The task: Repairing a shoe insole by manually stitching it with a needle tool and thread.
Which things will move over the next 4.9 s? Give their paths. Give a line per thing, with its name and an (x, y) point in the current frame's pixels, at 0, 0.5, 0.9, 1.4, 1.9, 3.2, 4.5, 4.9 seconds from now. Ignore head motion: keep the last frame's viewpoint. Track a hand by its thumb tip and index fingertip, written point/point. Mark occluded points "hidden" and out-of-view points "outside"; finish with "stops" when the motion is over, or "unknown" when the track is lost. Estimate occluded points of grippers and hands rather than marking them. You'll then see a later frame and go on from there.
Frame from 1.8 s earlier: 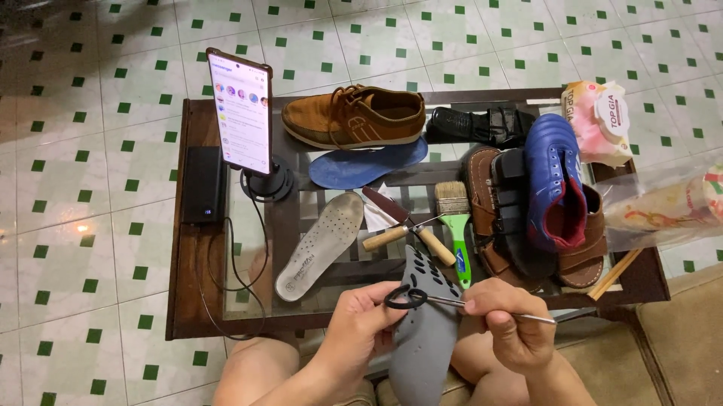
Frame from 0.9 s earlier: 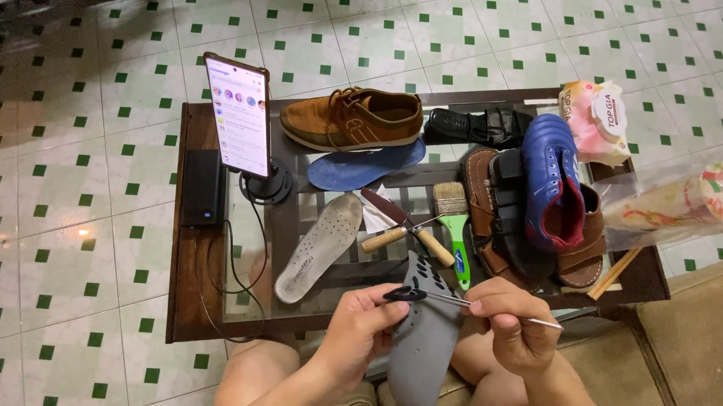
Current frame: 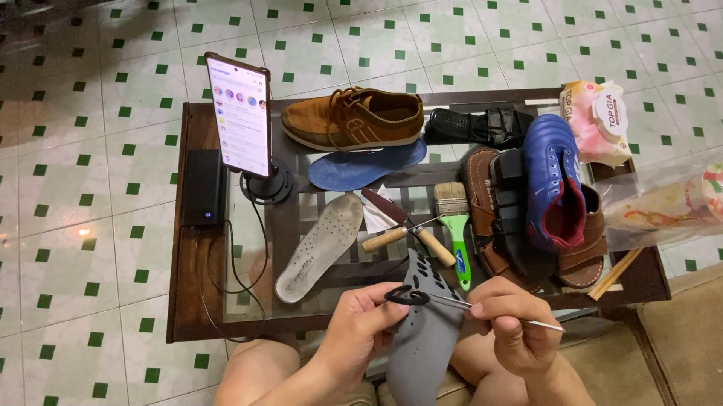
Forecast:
gray perforated insole: (426, 330) (425, 330) (425, 330) (425, 330) (425, 330) (423, 329) (438, 270) (450, 265)
metal tweezers: (493, 312) (488, 310) (493, 312) (491, 310) (488, 311) (487, 311) (486, 273) (500, 269)
black lace: (407, 295) (405, 298) (402, 292) (402, 290) (402, 294) (402, 291) (408, 252) (423, 242)
left hand: (408, 304)/(415, 306) (409, 301)/(417, 304) (406, 304)/(414, 306) (410, 303)/(411, 309) (409, 303)/(418, 303) (409, 300)/(419, 302) (371, 247)/(380, 225) (237, 160)/(186, 137)
right hand: (507, 319)/(477, 313) (500, 316)/(471, 309) (515, 324)/(481, 313) (507, 319)/(476, 310) (502, 318)/(472, 310) (503, 319)/(473, 310) (463, 276)/(445, 260) (479, 268)/(459, 250)

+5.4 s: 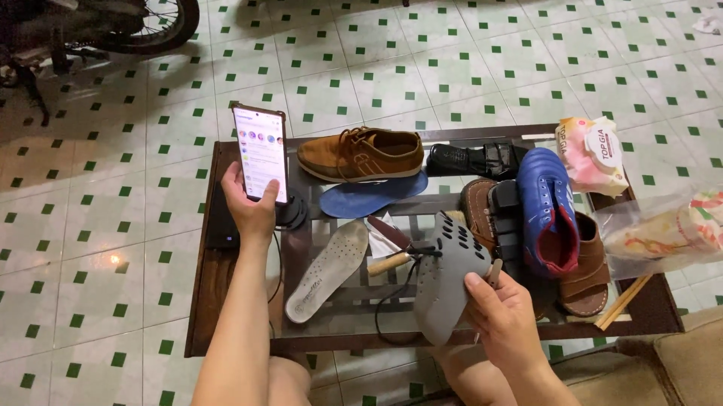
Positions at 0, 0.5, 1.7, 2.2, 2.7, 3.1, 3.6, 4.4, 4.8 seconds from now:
smartphone: (261, 153) (262, 155) (265, 149) (266, 151) (267, 152) (267, 149) (266, 151) (257, 157) (263, 178)
left hand: (273, 182)/(236, 166) (297, 190)/(237, 167) (301, 182)/(246, 139) (299, 186)/(262, 147) (295, 184)/(247, 150) (293, 179)/(246, 144) (297, 184)/(230, 152) (290, 196)/(225, 165) (289, 220)/(228, 181)
right hand: (472, 277)/(461, 275) (473, 277)/(462, 270) (472, 273)/(460, 267) (471, 275)/(463, 274) (475, 274)/(473, 285) (474, 274)/(470, 280) (473, 275)/(467, 278) stops

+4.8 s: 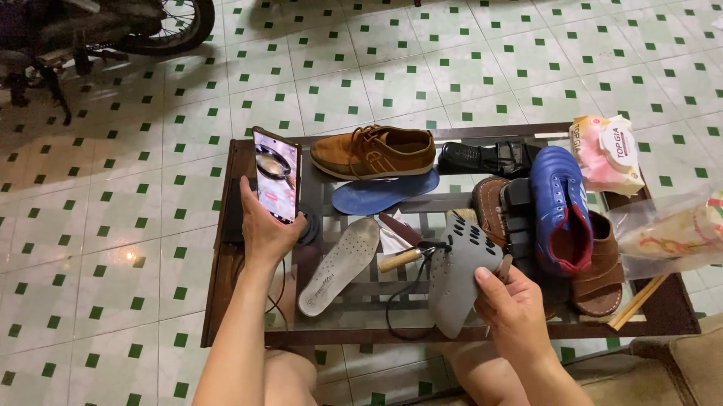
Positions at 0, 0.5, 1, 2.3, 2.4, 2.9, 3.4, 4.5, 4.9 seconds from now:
gray perforated insole: (461, 273) (458, 279) (435, 288) (418, 281) (422, 282) (440, 303) (435, 308) (441, 311) (451, 305)
metal tweezers: (503, 274) (502, 281) (479, 284) (525, 280) (541, 292) (519, 311) (498, 301) (525, 300) (524, 299)
black lace: (435, 246) (431, 249) (409, 264) (388, 274) (393, 274) (405, 286) (399, 299) (404, 304) (415, 290)
left hand: (302, 216)/(243, 177) (307, 218)/(239, 180) (410, 293)/(414, 276) (401, 272)/(409, 260) (404, 273)/(413, 261) (420, 286)/(432, 281) (416, 300)/(420, 293) (420, 303)/(411, 293) (430, 291)/(438, 289)
right hand: (482, 272)/(474, 269) (481, 277)/(468, 264) (457, 287)/(445, 277) (518, 283)/(478, 285) (541, 296)/(494, 288) (515, 314)/(497, 306) (495, 303)/(485, 300) (518, 299)/(497, 295) (512, 300)/(496, 292)

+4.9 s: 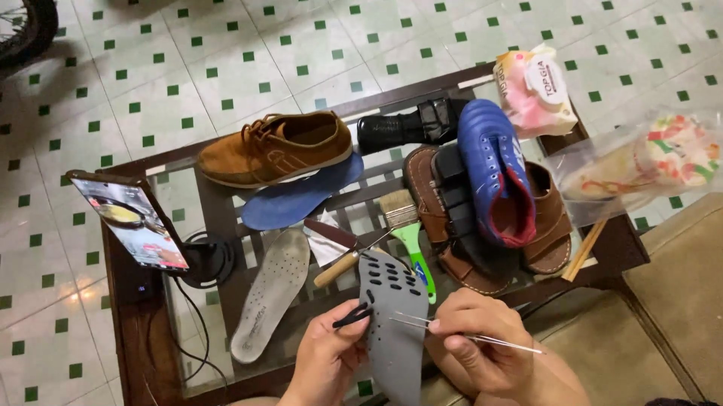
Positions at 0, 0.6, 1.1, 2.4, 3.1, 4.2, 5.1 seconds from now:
gray perforated insole: (396, 321) (396, 326) (394, 328) (389, 332) stops
metal tweezers: (465, 334) (444, 336) (444, 337) (440, 332) (436, 333) (440, 337) (436, 352)
left hand: (369, 313)/(379, 305) (370, 318)/(384, 311) (367, 312)/(381, 314) (361, 312)/(376, 320) (365, 315)/(374, 325) (366, 319)/(361, 337) (365, 320)/(368, 329)
right hand: (450, 341)/(433, 327) (430, 342)/(413, 327) (430, 344)/(412, 328) (434, 335)/(413, 326) (427, 338)/(408, 330) (435, 342)/(413, 333) (430, 359)/(410, 341)

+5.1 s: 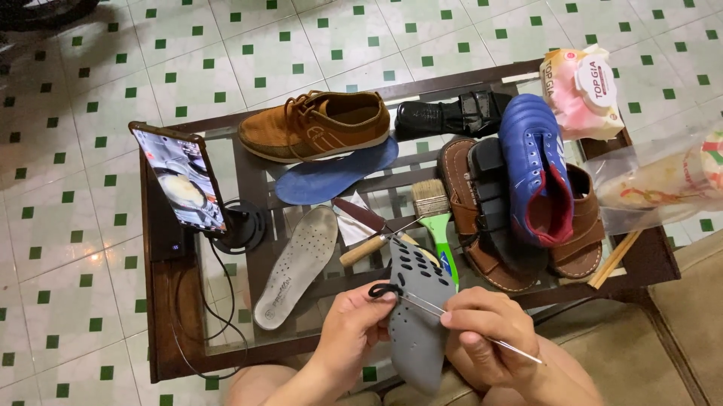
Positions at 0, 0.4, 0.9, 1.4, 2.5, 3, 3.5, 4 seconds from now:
gray perforated insole: (419, 314) (420, 314) (420, 313) (422, 312) (419, 314) (419, 315) (425, 326) (425, 329)
left hand: (395, 297)/(398, 306) (397, 298)/(392, 309) (399, 294)/(406, 307) (400, 295)/(411, 304) (397, 298)/(402, 309) (395, 299)/(407, 305) (401, 308)/(414, 304) (403, 308)/(407, 315)
right hand: (469, 335)/(446, 318) (472, 331)/(449, 315) (473, 328)/(452, 317) (471, 327)/(449, 317) (482, 328)/(450, 315) (476, 324)/(450, 313) (479, 323)/(451, 314) (485, 321)/(456, 311)

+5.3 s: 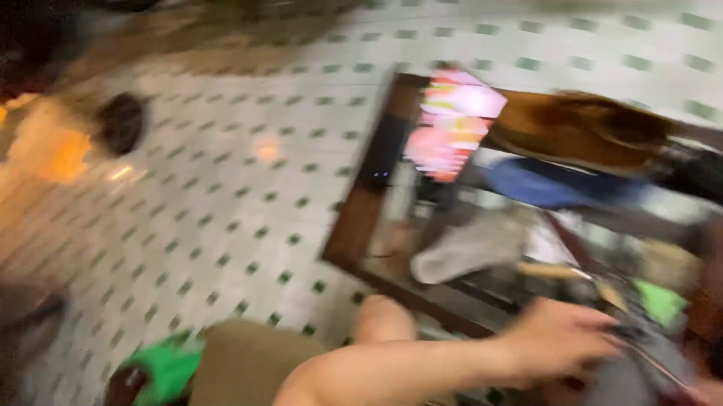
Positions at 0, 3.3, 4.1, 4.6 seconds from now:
gray perforated insole: (630, 367) (545, 381) (534, 361) (541, 358)
metal tweezers: (657, 367) hidden (612, 396) (619, 402)
black lace: (625, 333) (539, 338) (513, 322) (521, 318)
left hand: (617, 356)/(627, 353) (534, 349)/(542, 335) (519, 329)/(524, 340) (526, 328)/(524, 334)

